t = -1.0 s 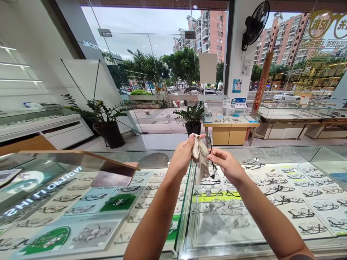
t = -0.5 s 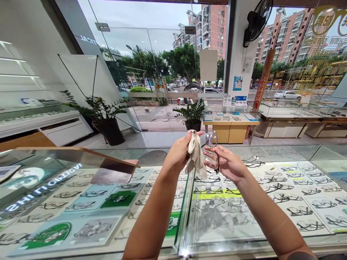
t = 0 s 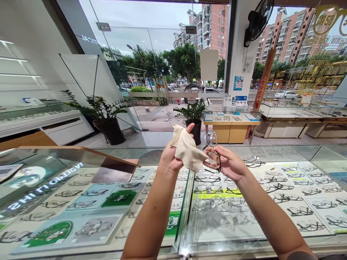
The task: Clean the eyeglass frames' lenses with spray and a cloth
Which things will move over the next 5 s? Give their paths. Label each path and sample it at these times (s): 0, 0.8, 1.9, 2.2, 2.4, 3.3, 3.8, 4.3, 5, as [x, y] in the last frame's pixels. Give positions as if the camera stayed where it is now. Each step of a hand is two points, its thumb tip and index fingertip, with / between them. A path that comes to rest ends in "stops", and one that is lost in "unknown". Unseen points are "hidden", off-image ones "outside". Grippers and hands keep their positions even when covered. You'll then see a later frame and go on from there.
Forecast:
black half-rim eyeglasses: [212, 149] [211, 152] [228, 142] [219, 144] [220, 144] [220, 142] [223, 141] [228, 142] [215, 159]
beige cleaning cloth: [187, 149] [182, 152] [190, 151] [210, 159] [211, 161] [217, 156] [220, 155] [218, 151] [210, 150]
left hand: [183, 130]/[193, 123] [173, 134]/[181, 121] [186, 126]/[197, 130] [209, 139]/[215, 140] [217, 146]/[216, 140] [228, 157]/[218, 155] [229, 153]/[224, 152] [212, 140]/[215, 152] [216, 145]/[212, 146]
right hand: [214, 148]/[214, 150] [213, 151]/[213, 154] [227, 140]/[228, 143] [219, 145]/[221, 147] [220, 143]/[222, 146] [222, 145]/[221, 146] [224, 143]/[223, 144] [227, 141]/[226, 143] [212, 157]/[212, 162]

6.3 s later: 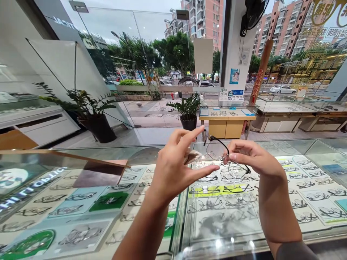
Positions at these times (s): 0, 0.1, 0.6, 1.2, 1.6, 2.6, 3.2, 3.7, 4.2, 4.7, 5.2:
black half-rim eyeglasses: [226, 157] [227, 157] [218, 147] [209, 135] [210, 132] [211, 130] [210, 129] [211, 127] [211, 128] [206, 128] [206, 128]
beige cleaning cloth: [192, 156] [196, 157] [186, 153] [176, 149] [177, 148] [178, 144] [178, 145] [180, 145] [182, 146] [178, 145] [178, 148]
left hand: [218, 164]/[206, 129] [221, 165]/[209, 131] [214, 152]/[195, 129] [204, 141]/[183, 129] [202, 140]/[185, 126] [199, 138]/[188, 126] [198, 136]/[186, 122] [200, 136]/[186, 121] [202, 136]/[186, 118] [199, 134]/[176, 116] [201, 139]/[175, 121]
right hand: [228, 155]/[230, 161] [228, 156]/[230, 163] [237, 143]/[233, 139] [224, 144]/[235, 130] [225, 140]/[234, 126] [227, 136]/[231, 123] [227, 135]/[231, 123] [228, 136]/[234, 120] [226, 138]/[232, 122] [225, 137]/[233, 120] [233, 128]/[229, 121]

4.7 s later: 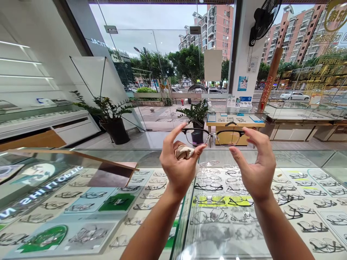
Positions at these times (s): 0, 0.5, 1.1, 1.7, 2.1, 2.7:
black half-rim eyeglasses: [213, 136] [213, 137] [215, 137] [217, 137] [217, 136] [220, 139]
beige cleaning cloth: [184, 152] [185, 155] [187, 154] [189, 154] [191, 155] [193, 155]
left hand: [206, 143]/[184, 124] [208, 147]/[183, 129] [209, 146]/[187, 124] [210, 145]/[193, 125] [209, 145]/[193, 125] [213, 146]/[196, 127]
right hand: [232, 146]/[241, 129] [241, 137]/[237, 130] [246, 138]/[243, 133] [245, 139]/[245, 137] [244, 138]/[244, 137] [249, 138]/[246, 139]

